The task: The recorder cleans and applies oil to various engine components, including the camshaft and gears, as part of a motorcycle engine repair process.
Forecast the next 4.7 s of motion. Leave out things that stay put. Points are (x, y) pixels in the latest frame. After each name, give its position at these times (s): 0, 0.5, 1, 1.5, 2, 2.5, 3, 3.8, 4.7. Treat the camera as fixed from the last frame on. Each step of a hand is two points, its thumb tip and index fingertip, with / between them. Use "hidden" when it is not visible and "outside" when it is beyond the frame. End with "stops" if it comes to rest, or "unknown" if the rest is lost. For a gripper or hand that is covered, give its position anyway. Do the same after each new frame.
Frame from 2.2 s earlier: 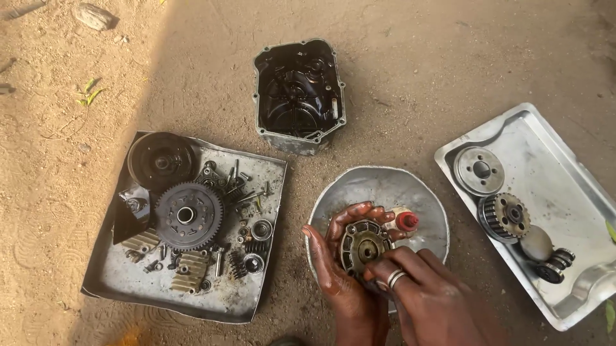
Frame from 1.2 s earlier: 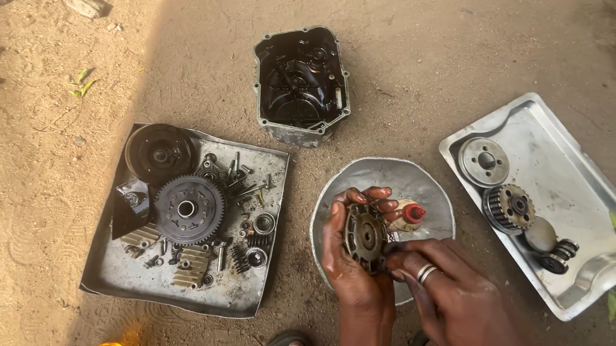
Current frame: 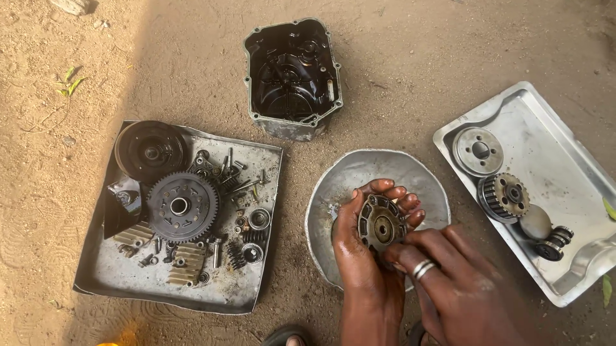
round metal engine cover plate: (382, 228) (391, 239) (385, 226) (393, 246) (389, 247) (398, 253) (386, 240) (379, 241) (386, 253)
dark cleaning rag: (387, 260) (387, 275) (375, 249) (392, 233) (386, 257) (400, 248) (398, 234) (380, 242) (402, 241)
left hand: (352, 196)/(385, 192) (363, 197)/(397, 204) (351, 197)/(397, 178) (346, 214)/(407, 196) (357, 214)/(410, 206) (371, 210)/(428, 211) (341, 194)/(402, 186) (348, 209)/(405, 196) (328, 218)/(401, 191)
right hand: (421, 284)/(397, 252) (430, 294)/(400, 264) (405, 277)/(397, 260) (407, 247)/(397, 234) (405, 255)/(397, 249) (420, 252)/(411, 243) (428, 237)/(417, 227) (403, 260)/(401, 250) (416, 267)/(410, 256)

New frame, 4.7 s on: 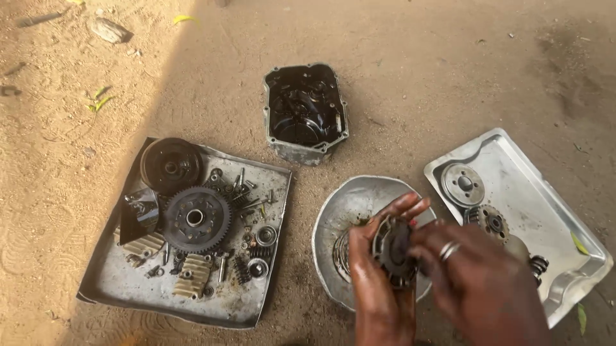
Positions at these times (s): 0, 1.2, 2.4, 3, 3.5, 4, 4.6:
round metal engine cover plate: (394, 250) (387, 256) (375, 252) (376, 256) (352, 254) (368, 251) (399, 247)
dark cleaning rag: (404, 245) (393, 253) (391, 255) (396, 258) (393, 288) (391, 282) (427, 250)
left hand: (345, 218)/(405, 199) (370, 224)/(404, 209) (329, 228)/(382, 223) (316, 229)/(371, 210) (316, 225)/(368, 232) (341, 214)/(391, 224) (331, 220)/(396, 194)
right hand: (417, 267)/(411, 259) (422, 274)/(405, 251) (409, 285)/(397, 270) (420, 304)/(398, 267) (406, 282)/(396, 275) (410, 277)/(405, 270) (436, 264)/(432, 243)

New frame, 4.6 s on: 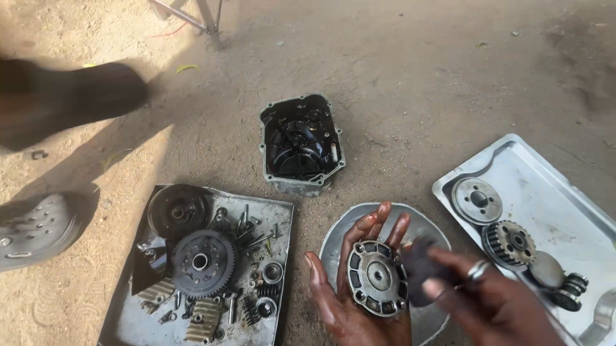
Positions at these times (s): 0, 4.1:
left hand: (304, 254)/(372, 219) (36, 184)/(56, 174)

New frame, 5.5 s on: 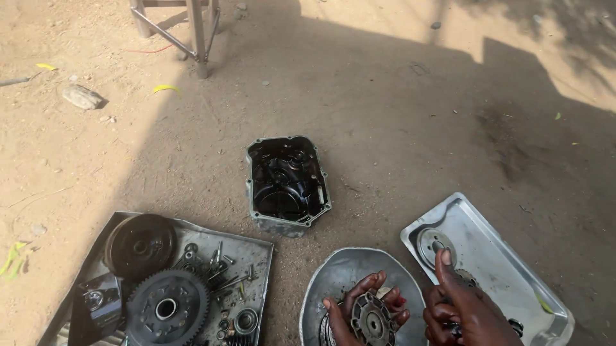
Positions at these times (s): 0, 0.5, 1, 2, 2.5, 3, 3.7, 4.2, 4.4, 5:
round metal engine cover plate: (372, 322) (398, 341) outside outside outside outside outside outside outside outside
dark cleaning rag: hidden (447, 330) (418, 322) outside (402, 342) outside outside outside outside outside
left hand: (323, 295)/(369, 280) (362, 317)/(395, 298) (357, 309)/(393, 292) (368, 327)/(396, 307) (365, 335)/(392, 311) outside/(383, 328) outside/(367, 309) outside/(379, 319) outside/(387, 323) outside/(390, 338)
right hand: (439, 252)/(447, 305) (432, 332)/(438, 285) (430, 283)/(414, 296) outside/(394, 329) outside/(408, 333) outside/(393, 334) outside outside outside outside

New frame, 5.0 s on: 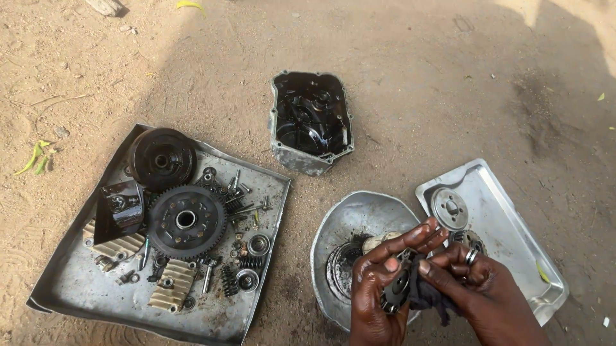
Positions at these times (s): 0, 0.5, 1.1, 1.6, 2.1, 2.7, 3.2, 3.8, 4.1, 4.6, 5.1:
round metal engine cover plate: (397, 284) (390, 280) (399, 272) (402, 272) (391, 270) (397, 268) (378, 271) (395, 266) (389, 277) (398, 264) (394, 254)
dark cleaning rag: (430, 291) (430, 292) (443, 298) (449, 263) (424, 268) (405, 274) (393, 272) (402, 266) (401, 271) (398, 281) (408, 249)
left hand: (389, 263)/(420, 232) (382, 256)/(415, 231) (376, 247)/(414, 214) (348, 235)/(394, 236) (355, 229)/(396, 234) (370, 244)/(392, 255) (345, 237)/(375, 241) (368, 249)/(384, 249) (375, 257)/(378, 271) (375, 239)/(406, 237) (352, 225)/(388, 216)
right hand: (426, 271)/(431, 273) (430, 267)/(434, 271) (456, 270)/(464, 266) (464, 254)/(460, 243) (417, 261)/(418, 247) (414, 273)/(403, 265) (415, 286)/(399, 249) (414, 280)/(413, 259) (420, 291)/(407, 262) (404, 293)/(395, 272) (408, 282)/(403, 261)

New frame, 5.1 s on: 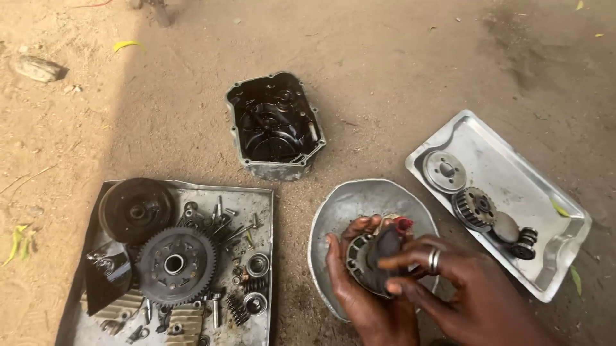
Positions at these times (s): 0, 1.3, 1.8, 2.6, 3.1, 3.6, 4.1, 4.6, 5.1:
round metal engine cover plate: (372, 264) (403, 257) (416, 257) (399, 271) (407, 263) (401, 265) (386, 260) (399, 257) (395, 248)
dark cleaning rag: (389, 253) (432, 228) (433, 234) (406, 290) (424, 310) (431, 264) (409, 287) (423, 289) (436, 249)
left hand: (321, 245)/(358, 224) (361, 246)/(387, 232) (380, 247)/(392, 231) (366, 257)/(397, 238) (386, 250)/(412, 236) (383, 263)/(402, 228) (350, 244)/(380, 228) (382, 244)/(401, 224) (337, 241)/(367, 206)
right hand: (394, 289)/(386, 266) (434, 247)/(436, 227) (445, 255)/(429, 228) (431, 303)/(433, 292) (440, 317)/(419, 277) (448, 264)/(432, 260) (435, 316)/(413, 272) (428, 304)/(411, 277) (442, 254)/(425, 231)

